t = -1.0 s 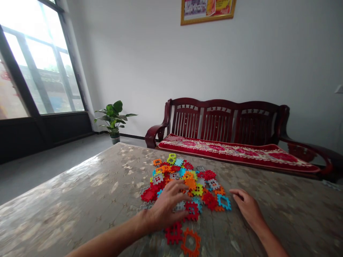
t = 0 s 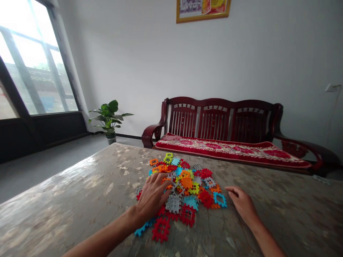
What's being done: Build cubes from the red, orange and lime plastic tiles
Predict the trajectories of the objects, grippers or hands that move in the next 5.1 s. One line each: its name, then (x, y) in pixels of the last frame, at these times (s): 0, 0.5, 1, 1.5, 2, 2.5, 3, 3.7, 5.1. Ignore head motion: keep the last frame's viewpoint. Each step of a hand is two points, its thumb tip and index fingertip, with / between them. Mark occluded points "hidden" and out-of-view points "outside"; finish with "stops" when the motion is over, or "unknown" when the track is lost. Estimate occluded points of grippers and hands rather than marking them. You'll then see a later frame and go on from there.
pile of colorful plastic tiles: (181, 191) (181, 191) (174, 187) (167, 189) (150, 193) (150, 187) (156, 189) (146, 193) (137, 191)
orange square frame tile: (188, 239) (188, 239) (188, 239) (140, 193) (121, 198) (117, 201) (117, 201) hidden hidden
light blue solid tile: hidden hidden hidden hidden (159, 208) (167, 204) (167, 204) (167, 204) (154, 201)
left hand: (171, 191)/(175, 186) (230, 194)/(222, 177) (223, 183)/(216, 173) (208, 177)/(203, 170) (192, 174)/(188, 168) (179, 155)/(176, 155) (172, 159)/(167, 158) (169, 163)/(165, 161) (179, 184)/(180, 179)
right hand: (230, 192)/(225, 190) (231, 193)/(225, 189) (238, 188)/(235, 184) (235, 189)/(232, 186) stops

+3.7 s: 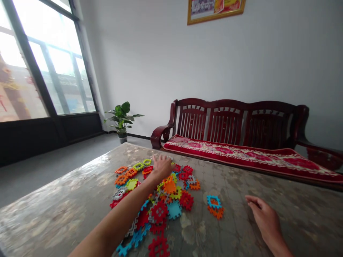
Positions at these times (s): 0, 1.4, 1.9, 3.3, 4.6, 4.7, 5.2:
pile of colorful plastic tiles: (153, 196) (144, 193) (126, 190) (128, 180) (127, 186) stops
light blue solid tile: (174, 209) (161, 206) (136, 197) (162, 204) stops
left hand: (177, 166)/(173, 164) (186, 190)/(188, 185) (166, 183)/(169, 182) (157, 167)/(164, 166) (140, 174)/(141, 166) (119, 188)/(119, 176) (120, 216)/(114, 199)
right hand: (250, 202)/(246, 198) (250, 202)/(247, 199) (249, 202)/(246, 199) (249, 201)/(246, 199) (250, 202)/(247, 199) (250, 203)/(247, 199) (247, 209)/(243, 202)

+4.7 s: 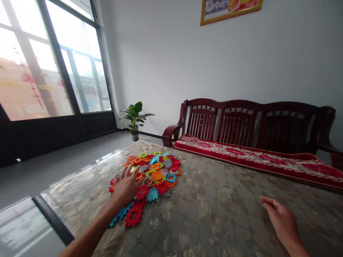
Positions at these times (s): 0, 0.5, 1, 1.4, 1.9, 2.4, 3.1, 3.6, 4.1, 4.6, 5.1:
pile of colorful plastic tiles: (149, 178) (147, 179) (151, 176) (153, 176) (156, 178) (159, 178) (159, 177) (163, 177) (161, 175) stops
left hand: (142, 178)/(140, 168) (143, 202)/(137, 187) (148, 197)/(143, 181) (138, 181)/(131, 174) (130, 168)/(130, 161) (138, 163)/(139, 156) (137, 173)/(137, 170) (143, 154)/(142, 148) (150, 211)/(147, 187) (149, 204)/(153, 189) (146, 194)/(151, 191)
right hand: (264, 203)/(261, 199) (261, 208)/(256, 202) (263, 211)/(257, 205) (263, 211)/(257, 206) (264, 210)/(259, 206) (263, 209)/(258, 205) stops

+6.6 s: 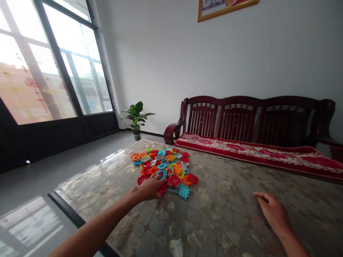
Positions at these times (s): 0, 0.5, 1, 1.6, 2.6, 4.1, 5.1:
left hand: (159, 195)/(167, 181) (160, 188)/(167, 184) (161, 180)/(163, 179) (163, 158)/(159, 149) (167, 179)/(172, 176) (166, 168)/(165, 160) (176, 189)/(177, 182)

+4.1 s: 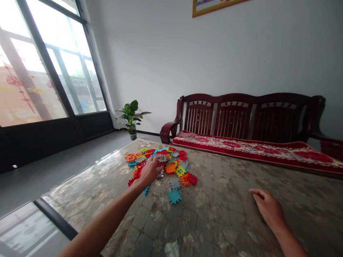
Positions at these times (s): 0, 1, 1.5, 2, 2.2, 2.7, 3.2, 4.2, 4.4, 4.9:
pile of colorful plastic tiles: (163, 168) (158, 166) stops
light blue solid tile: (175, 196) (176, 189) (167, 179) (161, 173) stops
left hand: (162, 168)/(161, 160) (173, 190)/(173, 182) (169, 170)/(177, 160) (189, 185)/(194, 182) (186, 187)/(190, 183) (172, 161)/(176, 154) (139, 160)/(136, 155) (140, 165)/(138, 161) (136, 164)/(134, 160) (131, 152)/(130, 149)
right hand: (256, 194)/(250, 192) (256, 194)/(250, 192) (255, 195)/(249, 192) (256, 194)/(250, 192) (256, 195)/(250, 192) (256, 195)/(250, 192) (255, 195)/(249, 192) (176, 150)/(179, 147) (173, 153)/(175, 151) (171, 146)/(172, 146)

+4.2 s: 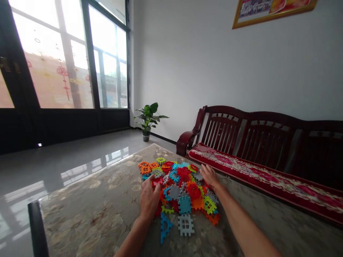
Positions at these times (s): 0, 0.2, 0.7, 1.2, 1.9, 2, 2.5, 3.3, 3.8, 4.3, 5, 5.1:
pile of colorful plastic tiles: (180, 190) (179, 190) (177, 190) (176, 192) (183, 203) (183, 202) (193, 214) outside outside outside hidden hidden
left hand: (157, 183)/(154, 176) (154, 181)/(151, 173) (148, 160)/(147, 156) (162, 166)/(162, 162) (166, 161)/(167, 161) (171, 163)/(171, 160) (186, 177)/(187, 175) (243, 207)/(240, 200) (271, 223)/(263, 213) (257, 212)/(251, 201) unknown
right hand: (200, 170)/(202, 165) (196, 172)/(196, 169) (193, 162)/(193, 161) (185, 167)/(186, 165) (204, 176)/(203, 174) (203, 178)/(202, 174) (200, 184)/(197, 180) (259, 221)/(249, 210) (292, 242)/(277, 226) (316, 248)/(298, 234) outside outside

